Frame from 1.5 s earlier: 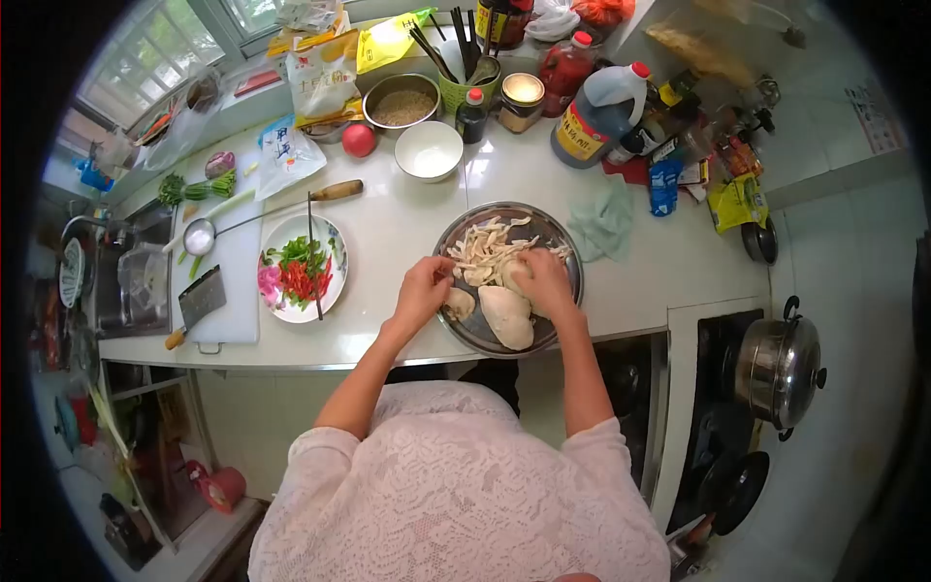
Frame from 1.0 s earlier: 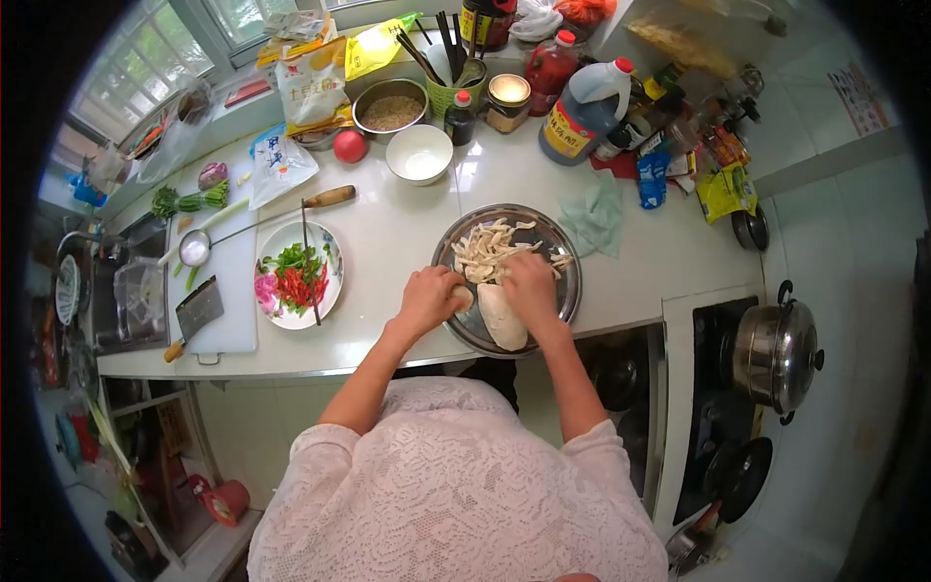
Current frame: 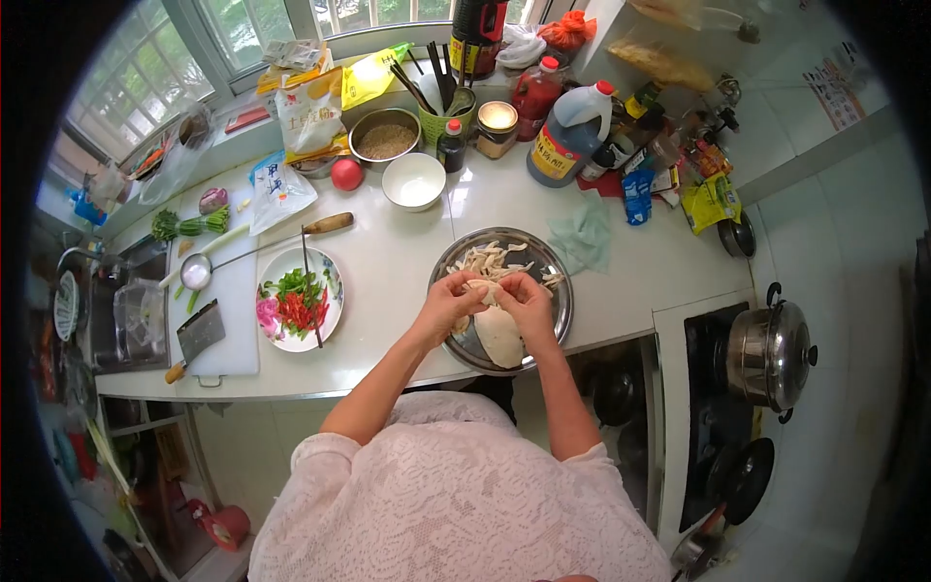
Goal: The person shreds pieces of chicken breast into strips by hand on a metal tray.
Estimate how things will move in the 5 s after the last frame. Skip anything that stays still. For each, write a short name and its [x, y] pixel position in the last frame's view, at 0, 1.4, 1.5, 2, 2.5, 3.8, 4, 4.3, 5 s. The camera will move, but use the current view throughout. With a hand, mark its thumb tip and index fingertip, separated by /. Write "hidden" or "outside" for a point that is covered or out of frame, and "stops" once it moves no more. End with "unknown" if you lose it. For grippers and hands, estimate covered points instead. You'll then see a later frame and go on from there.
small chunk of chicken: [486, 291] [475, 281] [472, 279] [474, 281] [467, 278] stops
left hand: [485, 287]/[486, 282] [468, 276]/[471, 266] [464, 276]/[468, 266] [475, 281]/[476, 272] [471, 269]/[474, 269] [463, 268]/[466, 265] [469, 276]/[473, 269] [471, 282]/[472, 275] [468, 268]/[472, 271]
right hand: [498, 290]/[499, 287] [502, 265]/[501, 266] [511, 264]/[508, 262] [486, 273]/[486, 274] [479, 274]/[483, 277] [509, 261]/[513, 259] [477, 281]/[480, 275] [477, 281]/[484, 283] [492, 268]/[492, 270]

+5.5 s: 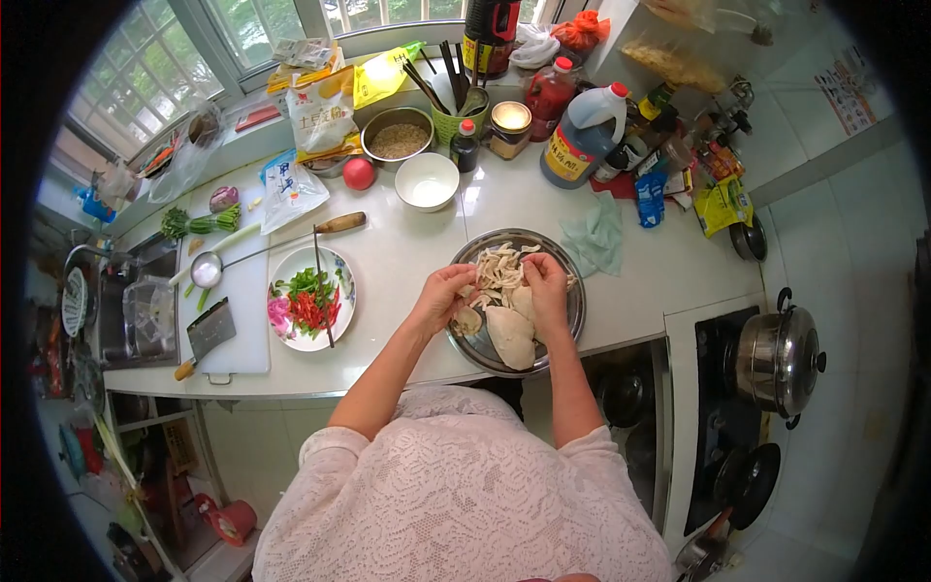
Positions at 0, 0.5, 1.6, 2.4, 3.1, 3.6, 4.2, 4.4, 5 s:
small chunk of chicken: [465, 290] [483, 284] [484, 284] [483, 295] [478, 286] [486, 287] [497, 286] [492, 287] [490, 280]
left hand: [470, 270]/[475, 272] [475, 271]/[485, 271] [485, 282]/[486, 275] [490, 283]/[490, 283] [462, 258]/[493, 267] [485, 283]/[486, 277] [485, 280]/[488, 277] [494, 291]/[491, 288] [492, 284]/[491, 281]
right hand: [523, 263]/[522, 262] [492, 280]/[495, 279] [492, 282]/[495, 283] [511, 275]/[509, 282] [488, 291]/[489, 285] [495, 285]/[493, 281] [511, 280]/[510, 275] [501, 285]/[501, 280] [498, 279]/[499, 278]

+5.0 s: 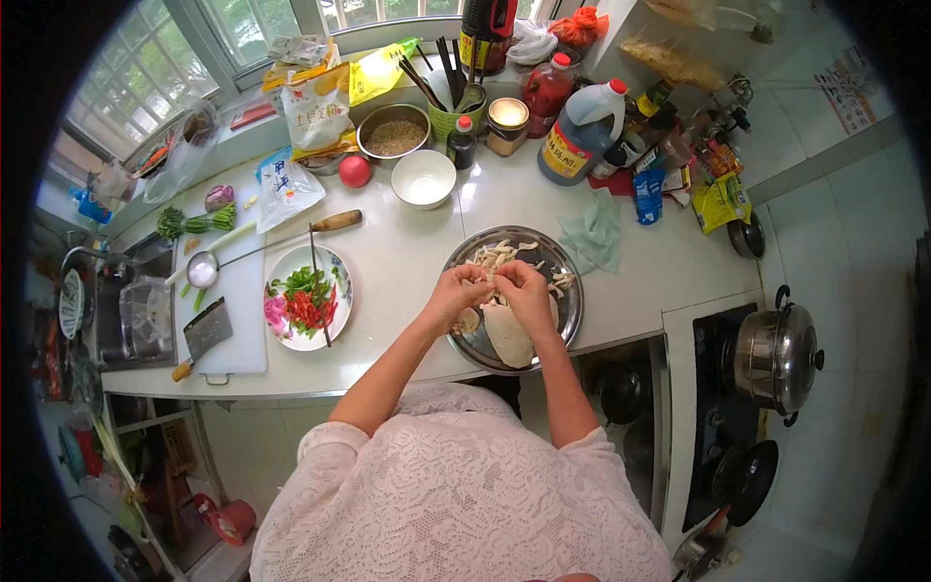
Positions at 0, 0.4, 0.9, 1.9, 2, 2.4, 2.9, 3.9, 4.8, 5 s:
partly torn chicken breast: [550, 307] [550, 307] [550, 307] [550, 307] [550, 307] [550, 307] [550, 307] [550, 307] [548, 310] [569, 320]
small chunk of chicken: [487, 278] [467, 281] [486, 283] [485, 279] [485, 280] [477, 269] hidden hidden hidden hidden
left hand: [490, 282]/[489, 279] [466, 262]/[475, 264] [480, 278]/[483, 272] [485, 284]/[487, 277] [485, 283]/[485, 278] [480, 266]/[480, 268] [461, 279]/[465, 266] [452, 282]/[454, 270] [521, 303]/[522, 303] [539, 316]/[541, 309]
right hand: [496, 278]/[497, 276] [524, 269]/[525, 264] [493, 284]/[492, 280] [488, 285]/[489, 282] [488, 284]/[489, 282] [525, 267]/[527, 264] [520, 288]/[509, 283] [471, 320]/[475, 304] [518, 291]/[524, 295] [530, 292]/[534, 292]

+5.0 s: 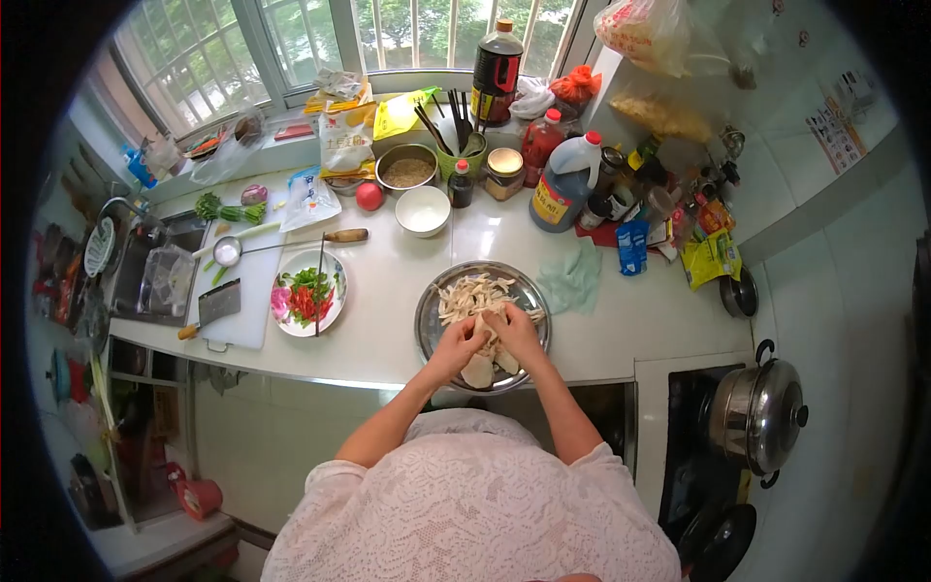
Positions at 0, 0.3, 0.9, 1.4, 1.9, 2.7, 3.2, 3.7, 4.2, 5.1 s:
partly torn chicken breast: [493, 323] [524, 331] [459, 307] [450, 323] stops
thick strip of chicken: hidden hidden [438, 319] [455, 309] [452, 307] [433, 307] [441, 308] [447, 304] [453, 308] [450, 324]
left hand: [490, 333]/[495, 328] [486, 332]/[491, 319] [446, 320]/[453, 317] [449, 314]/[452, 304] [454, 319]/[455, 306] [428, 294]/[435, 294] [453, 305]/[454, 303] [444, 279]/[458, 287] [454, 304]/[459, 298] [451, 314]/[456, 313]
right hand: [487, 312]/[494, 315] [521, 299]/[502, 306] [509, 292]/[493, 300] [464, 315]/[463, 313] [462, 305]/[465, 298] [494, 294]/[495, 295] [479, 295]/[481, 295] [463, 299]/[465, 292] [462, 297]/[465, 296] [458, 310]/[461, 310]

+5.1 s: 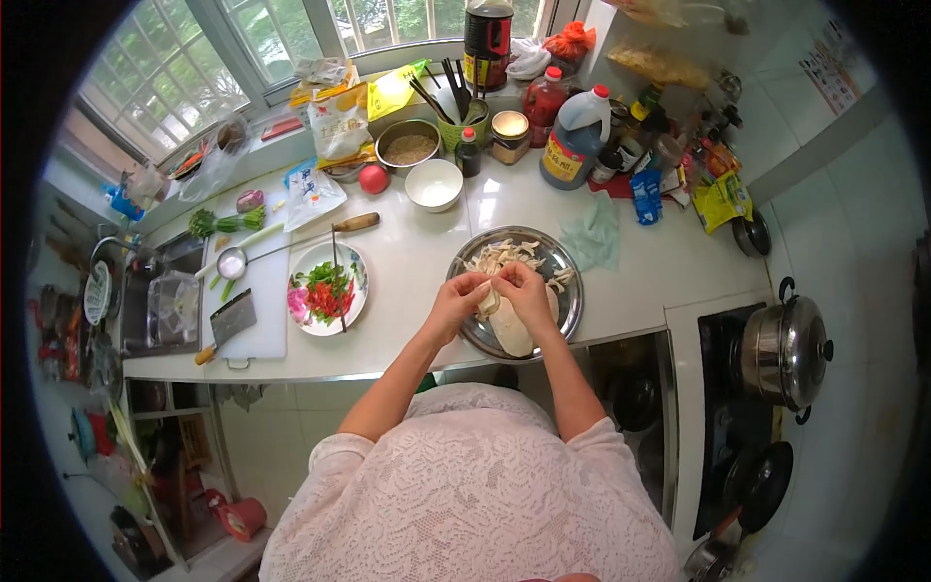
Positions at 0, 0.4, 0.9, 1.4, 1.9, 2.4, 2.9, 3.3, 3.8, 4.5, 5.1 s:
thick strip of chicken: [489, 295] [478, 291] [473, 295] [473, 300] [458, 282] [472, 293] [445, 279] [476, 286] [480, 274] [474, 259] [493, 277]
left hand: [489, 285]/[493, 283] [470, 271]/[481, 268] [467, 285]/[476, 276] [470, 286]/[479, 279] [447, 271]/[452, 262] [466, 279]/[474, 270] [437, 269]/[439, 262] [487, 281]/[490, 280] [487, 272]/[488, 273] [477, 253]/[481, 252] [493, 274]/[499, 259]
right hand: [494, 280]/[498, 280] [518, 266]/[519, 267] [501, 273]/[502, 270] [481, 286]/[486, 283] [517, 256]/[520, 254] [479, 279]/[482, 277] [521, 257]/[522, 261] [509, 264]/[511, 265] [496, 275]/[497, 271] [546, 249]/[543, 242] [503, 270]/[505, 272]

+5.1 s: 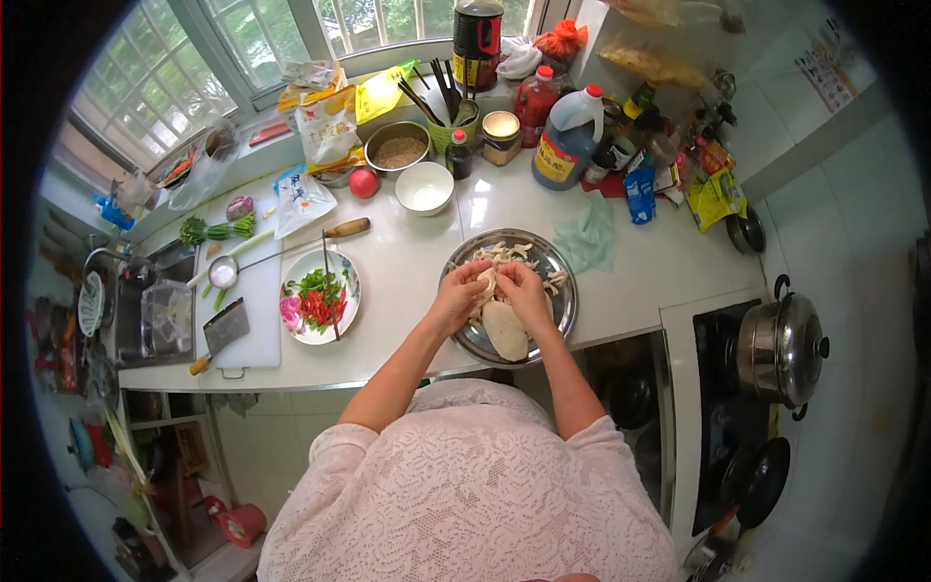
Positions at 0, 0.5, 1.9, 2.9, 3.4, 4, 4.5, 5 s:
thick strip of chicken: [486, 282] [480, 291] [472, 288] [478, 288] [458, 277] [478, 271] [482, 284] [462, 282]
left hand: [487, 279]/[492, 264] [481, 288]/[483, 282] [467, 276]/[472, 271] [476, 278]/[482, 275] [450, 265]/[458, 261] [478, 280]/[479, 263] [482, 279]/[484, 270] [454, 265]/[466, 262]
right hand: [496, 275]/[498, 277] [489, 282]/[492, 283] [482, 277]/[484, 277] [486, 280]/[491, 279] [537, 250]/[534, 252] [487, 272]/[490, 271] [490, 274]/[494, 276] [523, 262]/[522, 259]

